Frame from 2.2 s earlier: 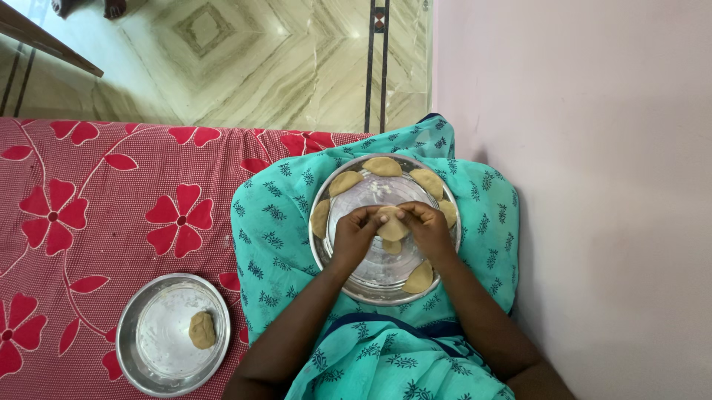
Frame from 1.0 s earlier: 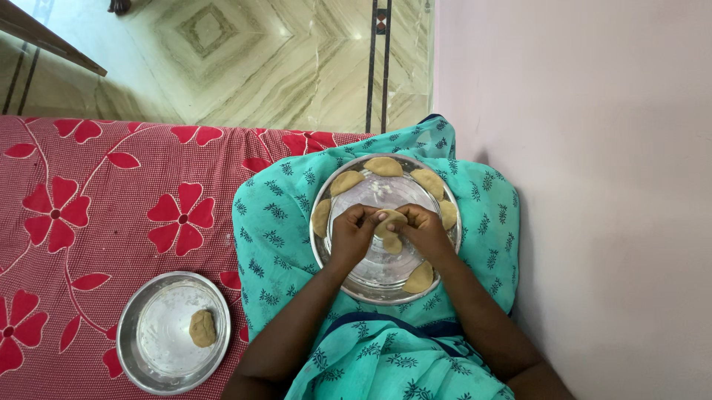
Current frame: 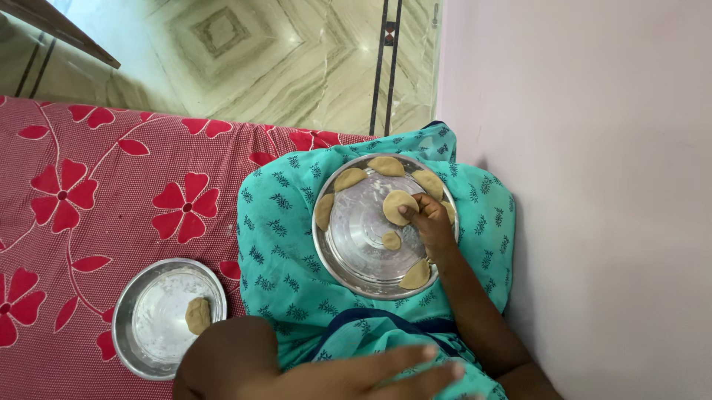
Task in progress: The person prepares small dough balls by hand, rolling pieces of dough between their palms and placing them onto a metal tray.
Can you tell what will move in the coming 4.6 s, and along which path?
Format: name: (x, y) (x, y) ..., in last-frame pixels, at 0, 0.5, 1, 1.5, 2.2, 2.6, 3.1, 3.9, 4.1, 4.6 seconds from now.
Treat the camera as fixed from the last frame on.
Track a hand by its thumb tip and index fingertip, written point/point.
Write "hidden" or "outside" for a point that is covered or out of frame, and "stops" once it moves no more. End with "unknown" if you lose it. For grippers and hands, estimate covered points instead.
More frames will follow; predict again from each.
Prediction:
flattened tan dough disc: (399, 207) (395, 199) (396, 213) (389, 223) (388, 224) (390, 219) (391, 208) (390, 210) (392, 217) (391, 218)
left hand: outside/(491, 391) (417, 256)/(419, 215) (387, 209)/(387, 207) (385, 211)/(382, 210) (383, 210)/(384, 207) (384, 213)/(380, 212) (388, 210)/(383, 210) stops
right hand: (402, 208)/(401, 204) (402, 208)/(400, 202) (395, 215)/(393, 206) (393, 214)/(389, 213) (391, 219)/(387, 215) (389, 220)/(388, 214) (396, 210)/(392, 205) (396, 213)/(394, 203) (395, 212)/(392, 209) (399, 214)/(398, 206)

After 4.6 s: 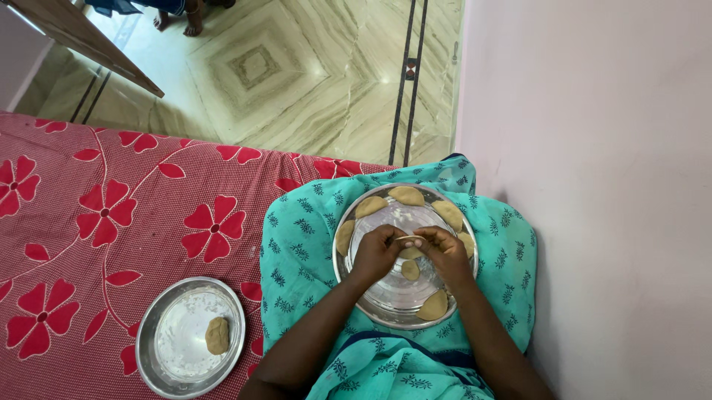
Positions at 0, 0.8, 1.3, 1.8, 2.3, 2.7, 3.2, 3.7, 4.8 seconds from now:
right hand: (418, 243)/(417, 235) (417, 241)/(414, 239) (417, 242)/(414, 237) (413, 243)/(410, 239) (407, 245)/(406, 242) (419, 239)/(418, 237) (417, 240)/(415, 228) (422, 237)/(422, 218) (420, 236)/(421, 225)

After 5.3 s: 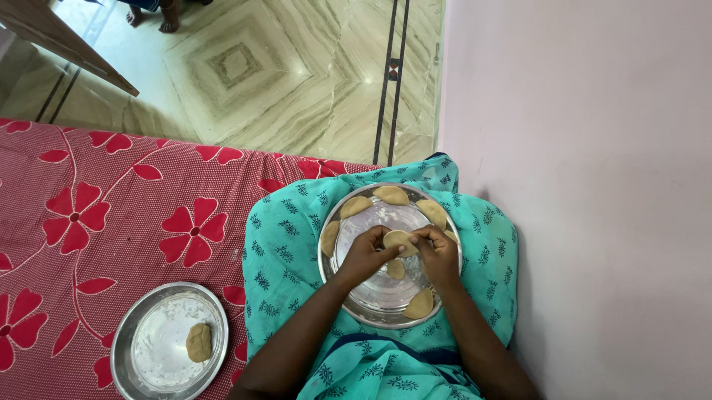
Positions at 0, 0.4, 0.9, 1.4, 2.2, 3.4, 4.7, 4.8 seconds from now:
left hand: (401, 250)/(397, 241) (398, 247)/(396, 239) (399, 247)/(396, 241) (402, 247)/(399, 239) (399, 242)/(398, 240) (393, 240)/(393, 237) (394, 240)/(391, 221) (397, 241)/(394, 232)
right hand: (410, 237)/(409, 236) (407, 239)/(408, 234) (408, 238)/(408, 225) (407, 238)/(411, 216) (406, 237)/(405, 234) stops

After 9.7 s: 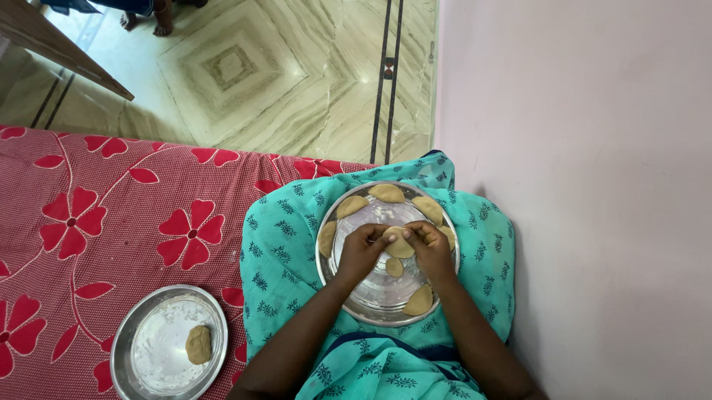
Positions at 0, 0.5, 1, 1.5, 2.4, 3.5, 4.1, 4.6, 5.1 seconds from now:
right hand: (404, 232)/(402, 230) (400, 236)/(398, 235) (400, 238)/(396, 236) (399, 238)/(397, 237) (395, 243)/(391, 240) (400, 237)/(398, 229) (404, 236)/(402, 230) (397, 240)/(394, 238) (394, 243)/(392, 237)

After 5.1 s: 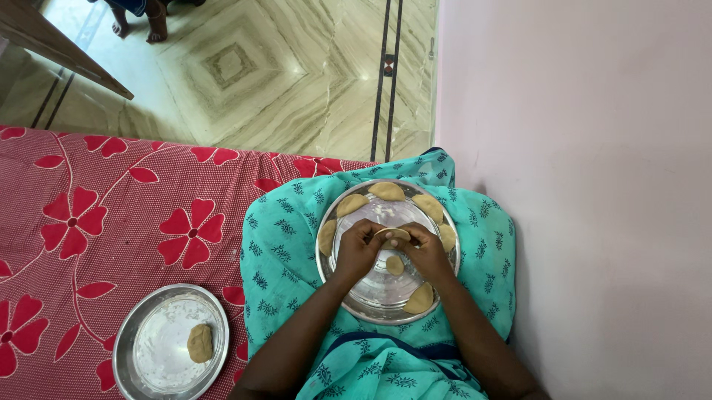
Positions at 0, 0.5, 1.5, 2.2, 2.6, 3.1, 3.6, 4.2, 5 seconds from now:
left hand: (389, 234)/(386, 234) (392, 235)/(387, 234) (390, 237)/(387, 216) (398, 244)/(396, 242) (401, 243)/(397, 241) (399, 246)/(397, 241) (405, 251)/(402, 246) (403, 251)/(398, 247) (396, 248)/(393, 242)

